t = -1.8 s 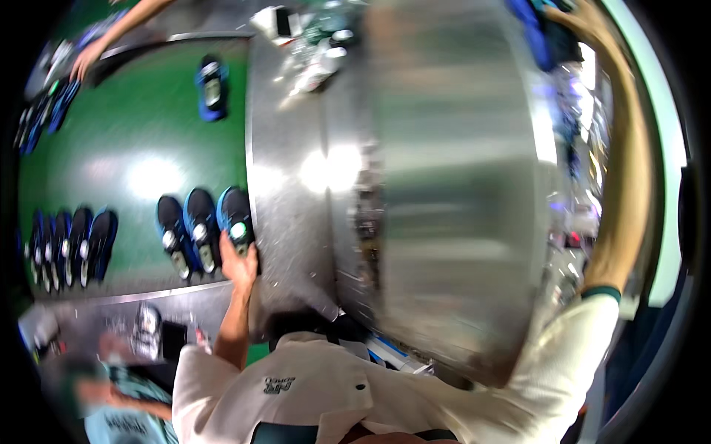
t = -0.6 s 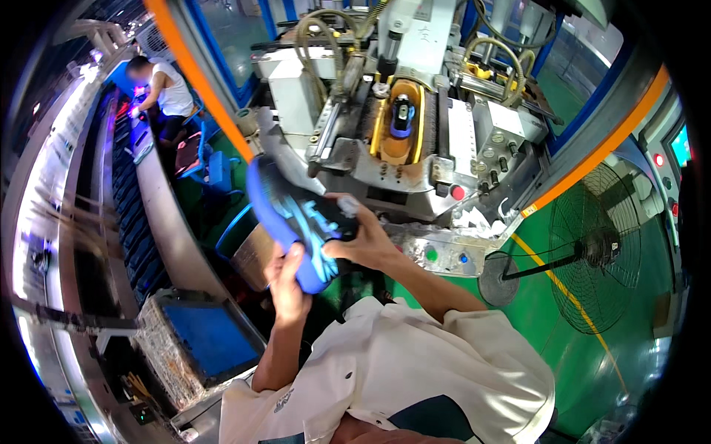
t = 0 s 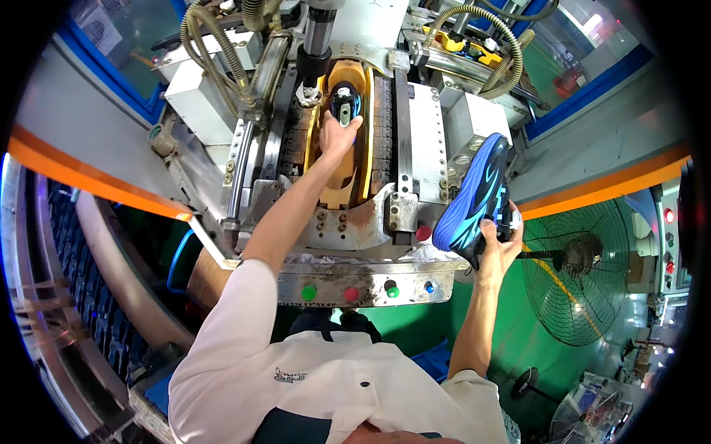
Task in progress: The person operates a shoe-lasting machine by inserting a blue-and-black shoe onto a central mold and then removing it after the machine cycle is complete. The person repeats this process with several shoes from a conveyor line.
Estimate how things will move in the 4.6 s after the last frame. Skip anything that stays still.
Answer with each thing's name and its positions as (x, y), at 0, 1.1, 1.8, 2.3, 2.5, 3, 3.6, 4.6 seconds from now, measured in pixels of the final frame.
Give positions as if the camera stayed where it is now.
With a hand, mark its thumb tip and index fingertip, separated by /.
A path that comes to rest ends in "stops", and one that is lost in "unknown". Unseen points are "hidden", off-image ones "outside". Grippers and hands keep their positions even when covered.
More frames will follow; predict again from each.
blue-and-black shoe: (478, 202) (343, 113) (343, 113) (343, 113) (343, 113) hidden hidden hidden
blue-and-black shoe: (344, 105) (215, 343) (226, 336) (231, 405) (248, 437) outside outside hidden
left hand: (358, 120)/(332, 114) (223, 374)/(219, 363) (231, 363)/(225, 347) (258, 396)/(252, 382) (271, 413)/(267, 401) outside/(276, 440) outside outside
right hand: (486, 218)/(506, 201) (286, 263)/(279, 252) outside outside (208, 276)/(190, 238) unknown

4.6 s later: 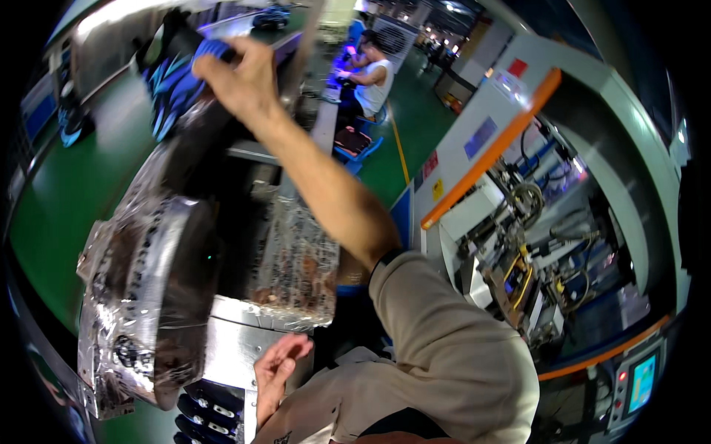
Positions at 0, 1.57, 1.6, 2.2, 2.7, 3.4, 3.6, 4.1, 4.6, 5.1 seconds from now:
blue-and-black shoe: (178, 83) (536, 338) (537, 334) (495, 275) (508, 269) hidden hidden hidden hidden hidden
blue-and-black shoe: hidden (499, 269) (497, 269) (435, 259) (403, 324) (220, 392) (200, 380) (196, 362) (200, 361) (201, 366)
blue-and-black shoe: hidden hidden hidden hidden hidden hidden hidden hidden (39, 178) (97, 201)
left hand: (292, 360)/(291, 335) (496, 277)/(490, 266) (494, 276)/(488, 266) (443, 271)/(427, 262) (406, 333)/(398, 335) (224, 396)/(222, 400) (207, 381)/(201, 393) (217, 355)/(200, 374) (225, 354)/(206, 374) (240, 352)/(226, 347)
right hand: (197, 65)/(202, 63) (540, 341)/(546, 345) (540, 338)/(547, 341) (497, 268)/(507, 271) (432, 298)/(431, 293) (517, 376)/(466, 421) (488, 441)/outside (24, 161)/(34, 143) (16, 193)/(24, 160) (182, 182)/(139, 127)

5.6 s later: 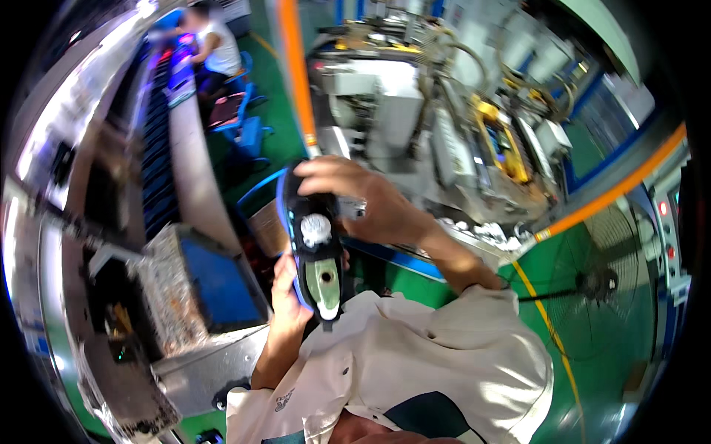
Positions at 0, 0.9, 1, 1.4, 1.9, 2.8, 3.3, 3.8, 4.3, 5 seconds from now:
blue-and-black shoe: hidden (453, 122) (451, 124) (386, 157) (316, 252) (244, 420) (208, 431) (211, 439) stops
blue-and-black shoe: (312, 239) (535, 184) (529, 160) (453, 124) (446, 115) hidden hidden hidden hidden hidden
blue-and-black shoe: hidden hidden hidden hidden hidden (43, 257) (43, 257) (47, 275) (128, 299) (435, 185)
left hand: (287, 259)/(319, 233) (455, 136)/(439, 125) (450, 133)/(436, 129) (372, 178)/(356, 172) (321, 271)/(313, 271) (253, 421)/(255, 422) (215, 426)/(217, 436) (257, 401)/(254, 402) (174, 369)/(186, 322) (420, 205)/(402, 179)
right hand: (339, 221)/(308, 193) (539, 193)/(552, 193) (535, 168)/(545, 165) (451, 118)/(465, 120) (403, 167)/(400, 156) (84, 244)/(83, 243) (38, 213)/(32, 198) (57, 270)/(52, 255) (95, 216)/(100, 223) (438, 206)/(447, 178)

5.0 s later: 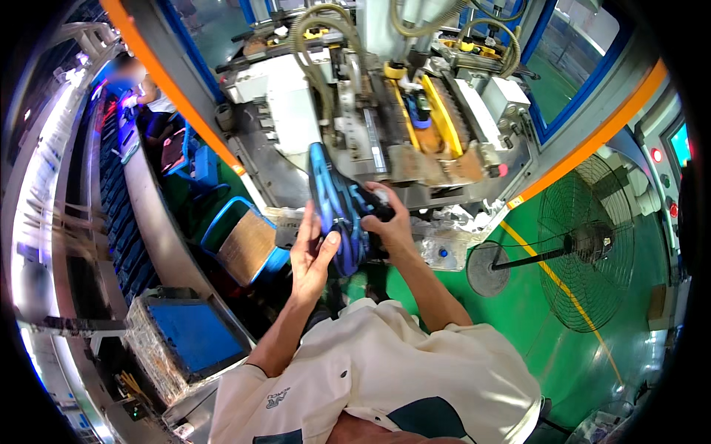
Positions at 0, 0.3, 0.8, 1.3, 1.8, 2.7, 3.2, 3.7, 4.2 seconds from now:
blue-and-black shoe: (418, 108) (418, 108) (377, 85) (259, 207) (266, 302) (270, 441) (257, 433) (251, 423) (242, 424)
blue-and-black shoe: (342, 209) (459, 179) (476, 132) (388, 106) (372, 104) hidden hidden hidden hidden
left hand: (334, 234)/(314, 204) (391, 127)/(376, 125) (385, 105)/(377, 108) (243, 251)/(236, 241) (285, 320)/(287, 317) (273, 434)/(282, 441) (268, 422)/(270, 433) (260, 406)/(265, 425) (169, 395)/(163, 374)
right hand: (363, 224)/(370, 186) (468, 201)/(485, 182) (488, 137)/(506, 129) (388, 100)/(401, 92) (317, 228)/(308, 225) outside outside outside (170, 413)/(173, 409)

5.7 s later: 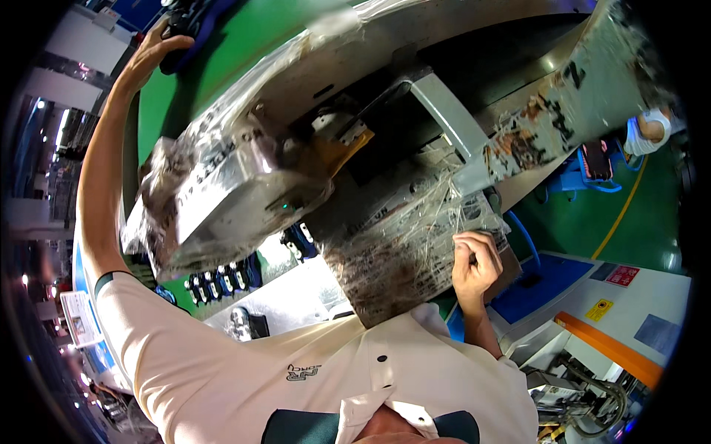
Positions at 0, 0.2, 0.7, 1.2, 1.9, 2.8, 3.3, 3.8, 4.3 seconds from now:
blue-and-black shoe: (191, 28) (204, 50) (390, 374) (418, 307) (398, 275) (394, 264) (442, 421) outside outside
left hand: (187, 40)/(184, 22) (203, 62)/(196, 28) (355, 304)/(348, 277) (379, 246)/(354, 210) (376, 270)/(368, 246) (371, 276)/(373, 270) (422, 367)/(441, 349) outside/(509, 432) (519, 427)/(531, 415)
right hand: (462, 240)/(462, 240) (457, 235)/(457, 234) (444, 299)/(484, 227) (420, 288)/(441, 254) (401, 245)/(428, 206) (403, 254)/(424, 228) (428, 399)/(468, 397) outside outside

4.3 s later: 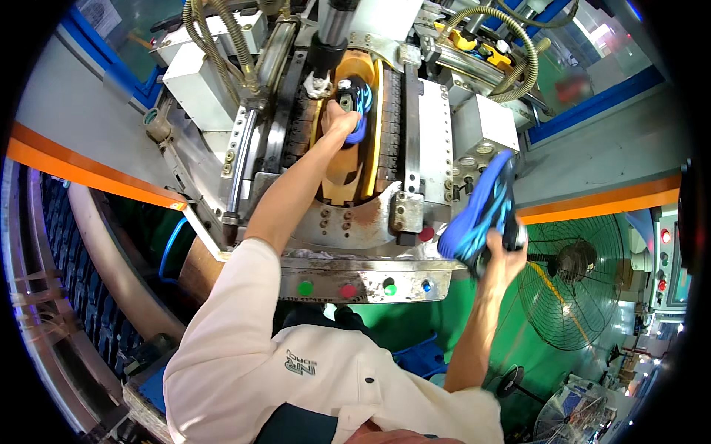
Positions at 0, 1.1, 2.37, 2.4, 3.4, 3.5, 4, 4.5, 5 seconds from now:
blue-and-black shoe: (247, 433) (247, 433) (247, 433) (247, 433) outside outside outside outside hidden
blue-and-black shoe: (229, 425) (229, 425) (229, 425) (229, 425) (239, 434) (252, 439) (261, 441) outside hidden
blue-and-black shoe: (353, 108) (245, 388) outside outside outside outside outside outside hidden
blue-and-black shoe: (484, 216) (337, 128) hidden hidden hidden hidden hidden hidden hidden
blue-and-black shoe: hidden hidden hidden hidden hidden hidden hidden outside (290, 311)
left hand: (358, 117)/(337, 108) (259, 394)/(258, 384) outside outside (244, 428)/(251, 433) (257, 432)/(264, 437) (261, 430)/(269, 437) outside/(212, 421) (294, 332)/(276, 296)
right hand: (492, 229)/(512, 215) (275, 269)/(272, 268) unknown

